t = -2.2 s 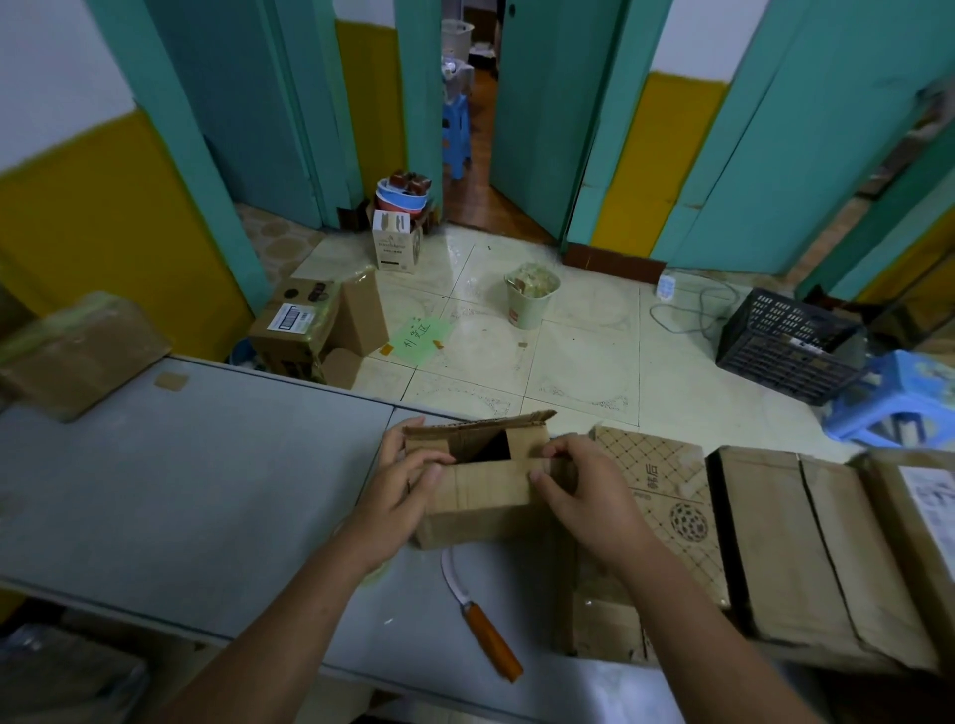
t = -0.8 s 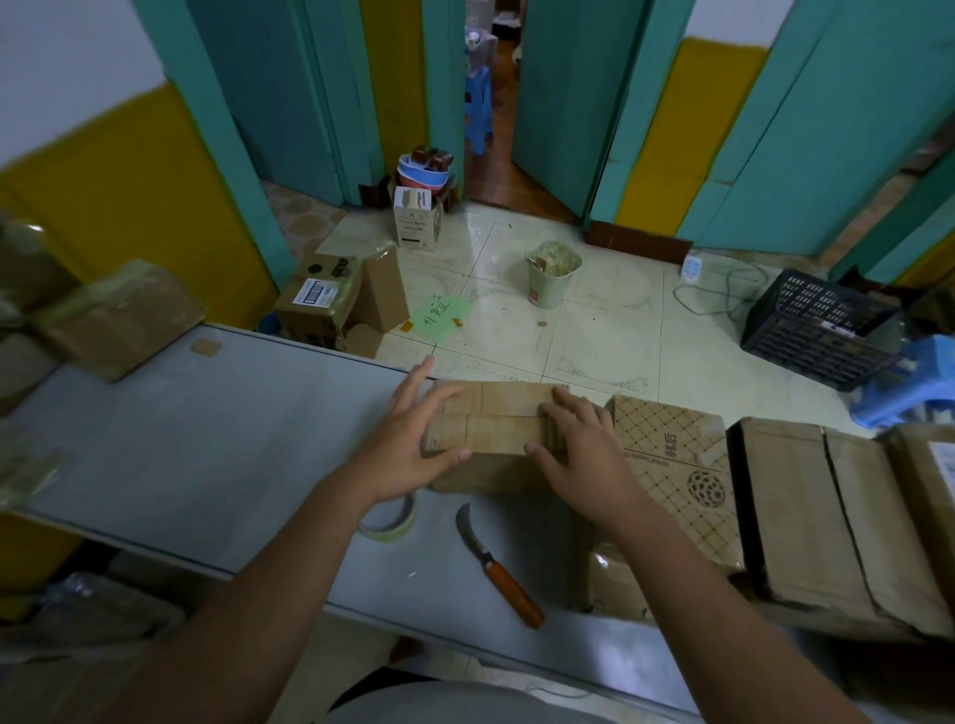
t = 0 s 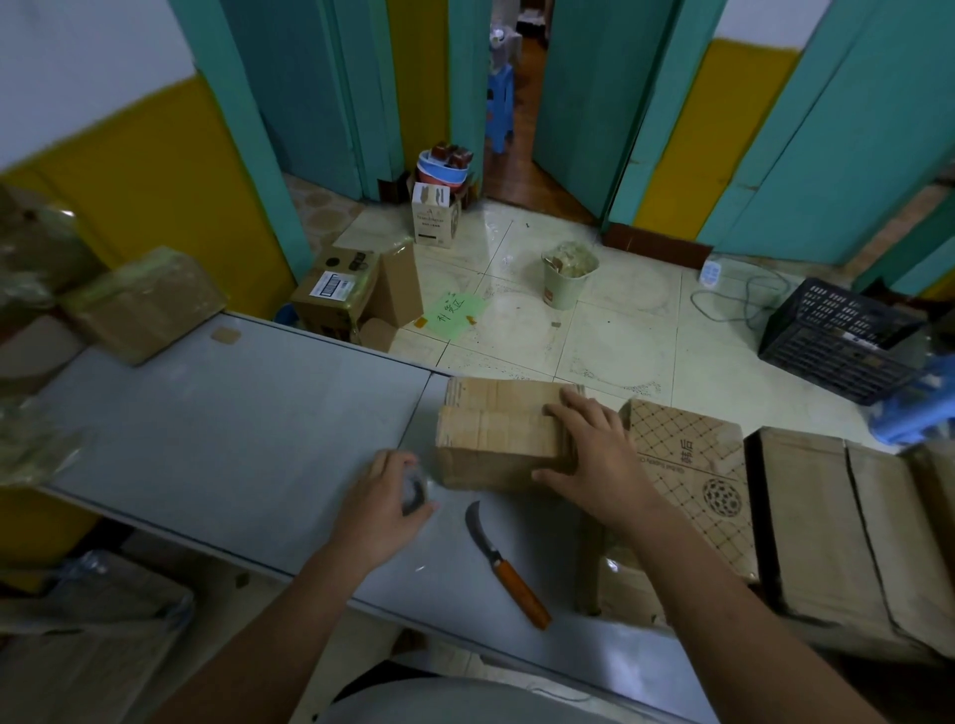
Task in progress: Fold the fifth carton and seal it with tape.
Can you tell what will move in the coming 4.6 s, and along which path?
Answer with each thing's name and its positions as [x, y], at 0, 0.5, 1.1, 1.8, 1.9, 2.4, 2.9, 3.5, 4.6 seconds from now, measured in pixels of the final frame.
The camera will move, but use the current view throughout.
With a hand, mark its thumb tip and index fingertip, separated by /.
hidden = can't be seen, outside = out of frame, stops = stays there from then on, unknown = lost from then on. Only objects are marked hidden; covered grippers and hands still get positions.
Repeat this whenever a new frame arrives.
small brown cardboard carton: [504, 434] [509, 445] [478, 434] [502, 450] [501, 454] [491, 456] stops
left hand: [437, 502]/[418, 461] [470, 437]/[454, 386] [388, 382]/[412, 371] [445, 433]/[441, 400] [444, 431]/[445, 377] [451, 417]/[473, 396] [446, 427]/[458, 397] [422, 426]/[415, 406] [423, 463]/[437, 445]
right hand: [533, 471]/[548, 402] [564, 405]/[565, 399] [556, 387]/[549, 407] [550, 456]/[569, 409] [550, 456]/[559, 403] [522, 463]/[530, 418] [534, 464]/[538, 409] [534, 458]/[540, 408] [530, 456]/[537, 412]

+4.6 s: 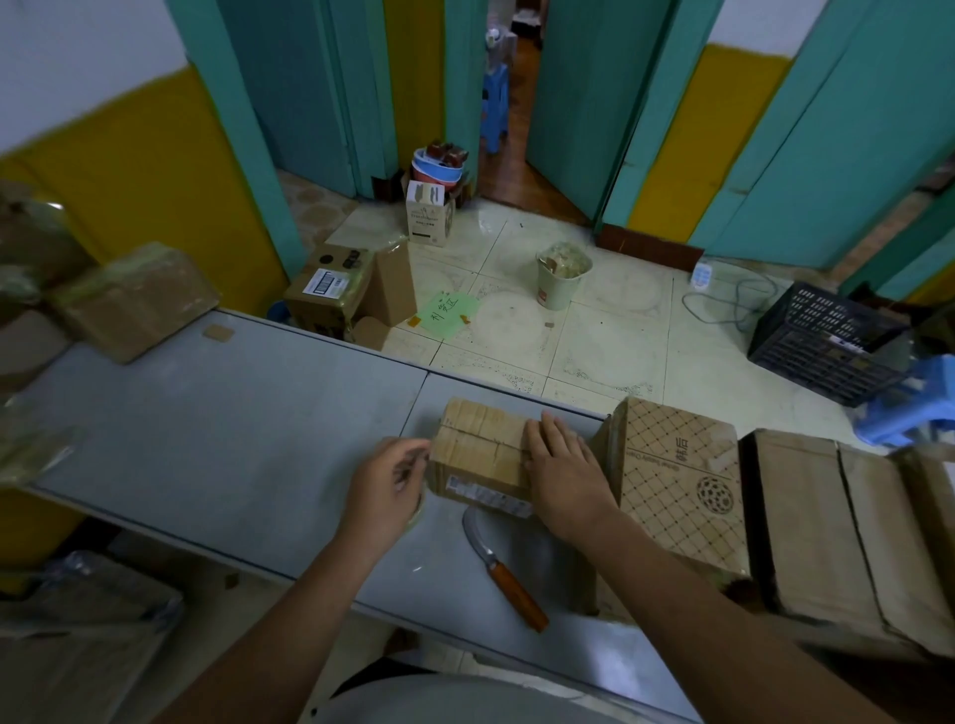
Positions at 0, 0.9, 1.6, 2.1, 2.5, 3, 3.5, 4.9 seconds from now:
small brown cardboard carton: [486, 460] [491, 466] [489, 436] [485, 429] [487, 438] stops
left hand: [421, 463]/[436, 446] [415, 441]/[417, 437] [467, 451]/[467, 438] [468, 459]/[479, 441] [444, 420]/[441, 393] [440, 414]/[443, 423] [410, 414]/[406, 402] [425, 440]/[426, 433]
right hand: [528, 456]/[535, 413] [519, 503]/[536, 422] [511, 491]/[537, 409] [513, 488]/[540, 402] [513, 491]/[536, 403] [517, 490]/[538, 405] [514, 491]/[539, 411] [523, 484]/[550, 401]

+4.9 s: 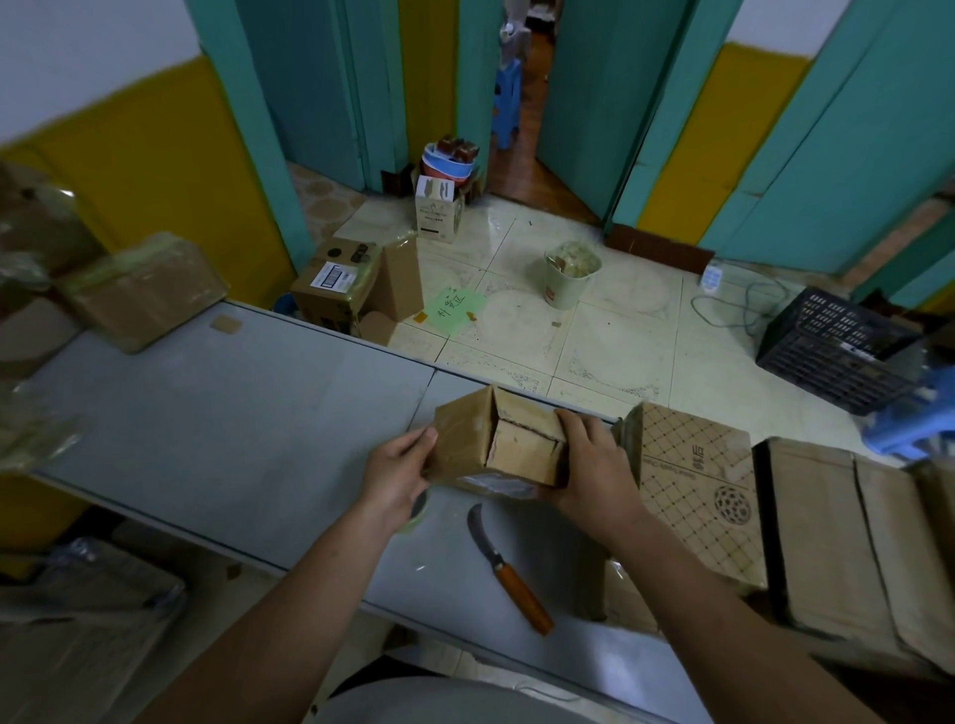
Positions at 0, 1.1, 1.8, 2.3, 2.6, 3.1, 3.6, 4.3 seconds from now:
small brown cardboard carton: [498, 442] [517, 410] [505, 434] [511, 442] [506, 447] [505, 452] [548, 451] [548, 451]
yellow-green roll of clear tape: [413, 509] [413, 509] [413, 509] [413, 509] [413, 509] [391, 499] [450, 469] [554, 453]
left hand: [432, 438]/[433, 431] [508, 354]/[493, 369] [590, 421]/[577, 426] [491, 366]/[507, 356] [391, 444]/[394, 430] [357, 499]/[373, 489] [405, 447]/[430, 435] [514, 462]/[519, 464]
right hand: [530, 486]/[560, 403] [510, 462]/[503, 443] [563, 479]/[553, 497] [546, 480]/[542, 400] [547, 495]/[547, 408] [513, 503]/[532, 393] [455, 479]/[456, 424] [558, 422]/[551, 425]

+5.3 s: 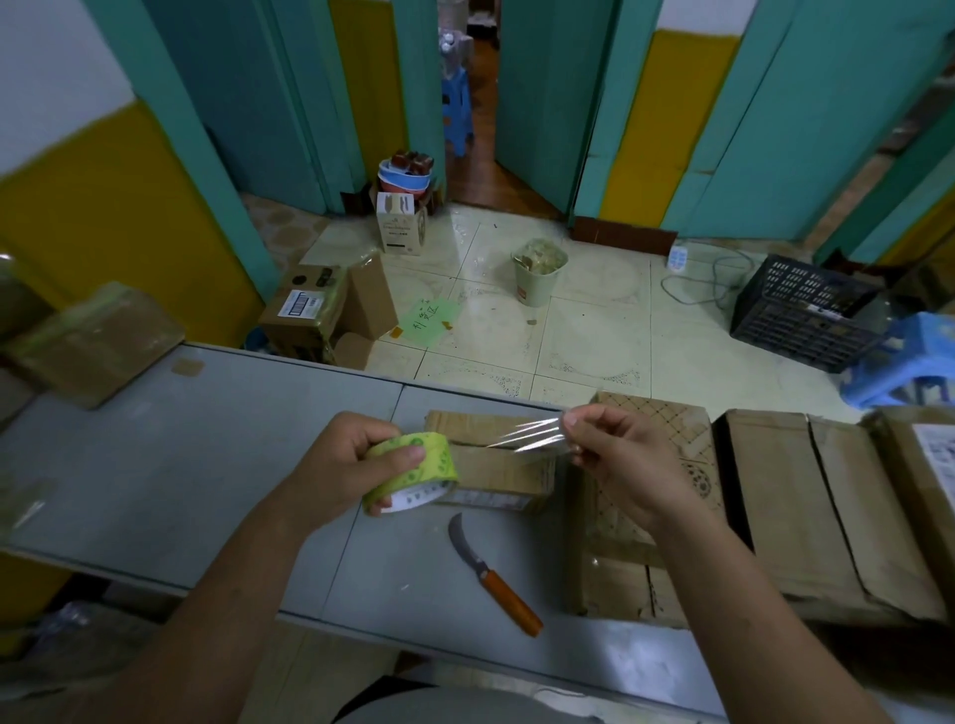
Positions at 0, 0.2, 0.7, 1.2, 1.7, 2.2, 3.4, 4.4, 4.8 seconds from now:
small brown cardboard carton: [491, 461] [491, 461] [491, 461] [459, 436] [476, 449] [471, 456] [453, 444] [469, 448] [464, 451]
yellow-green roll of clear tape: [409, 472] [369, 485] [369, 456] [361, 441] [377, 456] [390, 424] [373, 417] [402, 425] [374, 417]
left hand: [421, 444]/[400, 479] [418, 457]/[369, 482] [425, 444]/[396, 452] [409, 440]/[373, 436] [427, 443]/[444, 428] [429, 422]/[429, 436] [419, 425]/[416, 432] [436, 436]/[419, 451] [424, 426]/[402, 438]
right hand: [571, 425]/[561, 426] [569, 422]/[562, 429] [552, 420]/[542, 428] [534, 439]/[525, 453] [552, 451]/[541, 461] [544, 462]/[533, 468] [517, 446]/[522, 455] [491, 492]/[489, 398] [490, 496]/[498, 400]

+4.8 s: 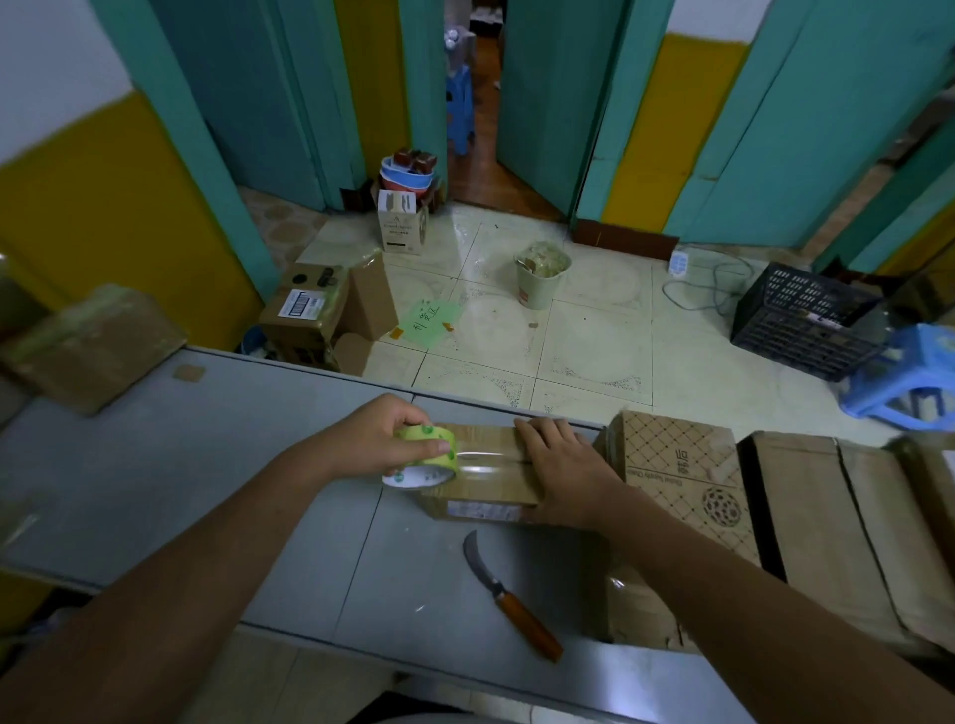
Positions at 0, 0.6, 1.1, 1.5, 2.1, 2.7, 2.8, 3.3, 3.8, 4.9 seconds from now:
small brown cardboard carton: [489, 473] [487, 474] [488, 473] [493, 464] [487, 453] [495, 441] [504, 436] stops
yellow-green roll of clear tape: [421, 457] [368, 464] [365, 469] [383, 489] [410, 497] [436, 495] [432, 500] [429, 505] [420, 518] [398, 498]
curved knife with orange handle: [509, 602] [509, 602] [509, 602] [509, 602] [509, 602] [509, 602] [509, 602] [498, 577] [475, 501] [500, 517]
left hand: [447, 446]/[423, 458] [427, 447]/[369, 440] [430, 452]/[369, 438] [417, 463]/[388, 476] [437, 480]/[413, 492] [457, 477]/[459, 444] [456, 475]/[458, 440] [457, 479]/[444, 474] [446, 480]/[440, 492] [410, 467]/[415, 480]
right hand: [511, 517]/[519, 417] [511, 515]/[524, 424] [515, 514]/[524, 423] [533, 493]/[519, 409] [499, 503]/[471, 400] [498, 507]/[465, 399] [464, 513]/[461, 441] [507, 605]/[515, 595] [462, 516]/[474, 511] [495, 520]/[512, 543]

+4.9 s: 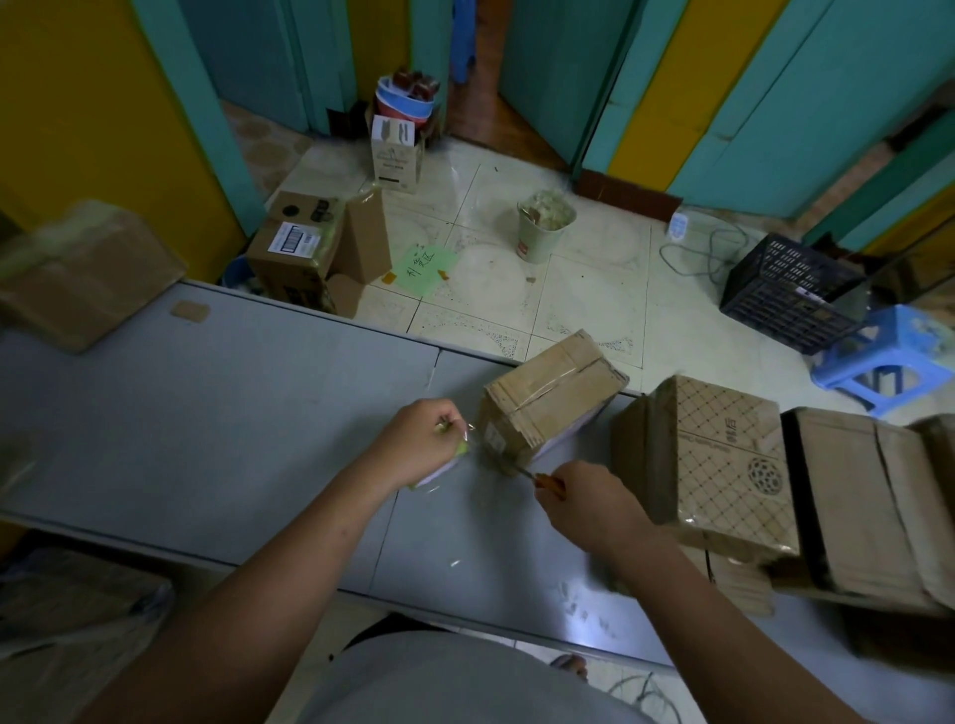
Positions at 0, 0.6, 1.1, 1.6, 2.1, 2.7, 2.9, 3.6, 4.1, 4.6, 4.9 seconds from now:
small brown cardboard carton: [552, 399] [552, 399] [552, 397] [553, 393] [553, 398] [559, 409] [570, 411] [627, 424] stops
yellow-green roll of clear tape: [442, 458] [437, 467] [437, 471] [436, 470] [434, 470] [461, 429] [465, 437] [555, 507] [569, 489] [500, 465] [502, 463]
curved knife with orange handle: [540, 479] [517, 531] [538, 543] stops
left hand: [454, 427]/[459, 440] [466, 498]/[475, 472] [429, 553]/[462, 516] [433, 561]/[468, 515] [463, 493]/[480, 458] [486, 447]/[497, 409] [493, 452]/[505, 412] [581, 482]/[542, 384] [590, 492]/[584, 509] [563, 457]/[483, 482] [516, 435]/[491, 469]
right hand: [540, 483]/[557, 506] [529, 544]/[533, 528] [501, 425]/[515, 397] [497, 416]/[516, 400] [523, 420]/[535, 394] [566, 470]/[548, 421] [574, 478]/[562, 423] [580, 472]/[573, 455] [610, 444]/[597, 441] [628, 425]/[623, 421] [636, 438]/[619, 437]

